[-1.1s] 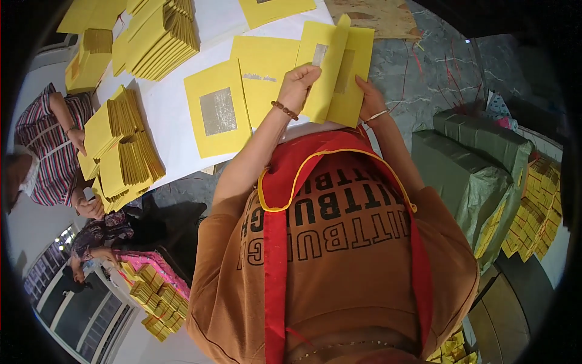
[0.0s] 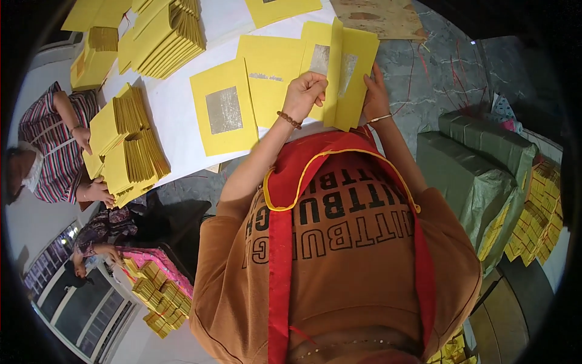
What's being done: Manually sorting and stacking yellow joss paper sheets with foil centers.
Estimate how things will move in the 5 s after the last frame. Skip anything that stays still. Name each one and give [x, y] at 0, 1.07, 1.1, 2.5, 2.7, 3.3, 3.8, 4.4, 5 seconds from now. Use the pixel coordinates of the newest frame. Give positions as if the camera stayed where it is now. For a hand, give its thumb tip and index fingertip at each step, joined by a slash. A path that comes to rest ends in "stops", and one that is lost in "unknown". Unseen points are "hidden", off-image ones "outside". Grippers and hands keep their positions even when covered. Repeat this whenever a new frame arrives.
bunch of yellow joss paper sheets with foil centers: [338, 73] [337, 79] [336, 80] [355, 97] [356, 98] [356, 98] [354, 98] [351, 97] [372, 79]
yellow joss paper sheet with silver foil and red mark: hidden hidden hidden [346, 56] [347, 56] [345, 57] [344, 55] [335, 55] [290, 81]
left hand: [323, 80]/[326, 83] [350, 97]/[353, 81] [351, 97]/[355, 81] [325, 47]/[314, 34] [319, 45]/[307, 30] [322, 61]/[318, 41] [323, 61]/[313, 45] [309, 84]/[308, 76] [259, 80]/[255, 72]
right hand: [363, 75]/[368, 60] [363, 84]/[369, 62] [367, 81]/[368, 63] [395, 85]/[386, 86] [395, 84]/[384, 86] [393, 81]/[384, 84] [390, 81]/[385, 84] [391, 78]/[383, 79] [404, 79]/[399, 83]

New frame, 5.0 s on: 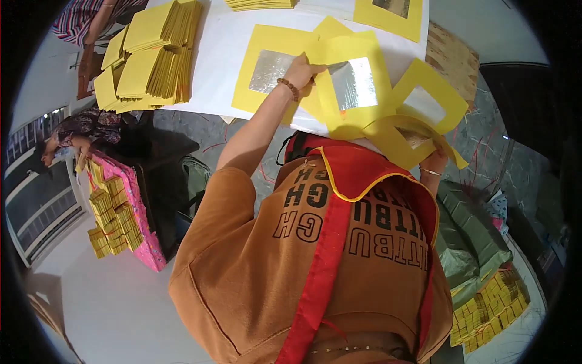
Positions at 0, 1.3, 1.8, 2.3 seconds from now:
bunch of yellow joss paper sheets with foil centers: [416, 123] [398, 110] [395, 119] [400, 117]
yellow joss paper sheet with silver foil and red mark: [352, 84] [331, 75] stops
left hand: [325, 65]/[325, 56] [373, 89]/[376, 70] [372, 101]/[379, 77] [384, 94]/[373, 64]
right hand: [443, 140]/[436, 140] [426, 122]/[424, 122] [437, 128]/[427, 130] [436, 131]/[427, 132]

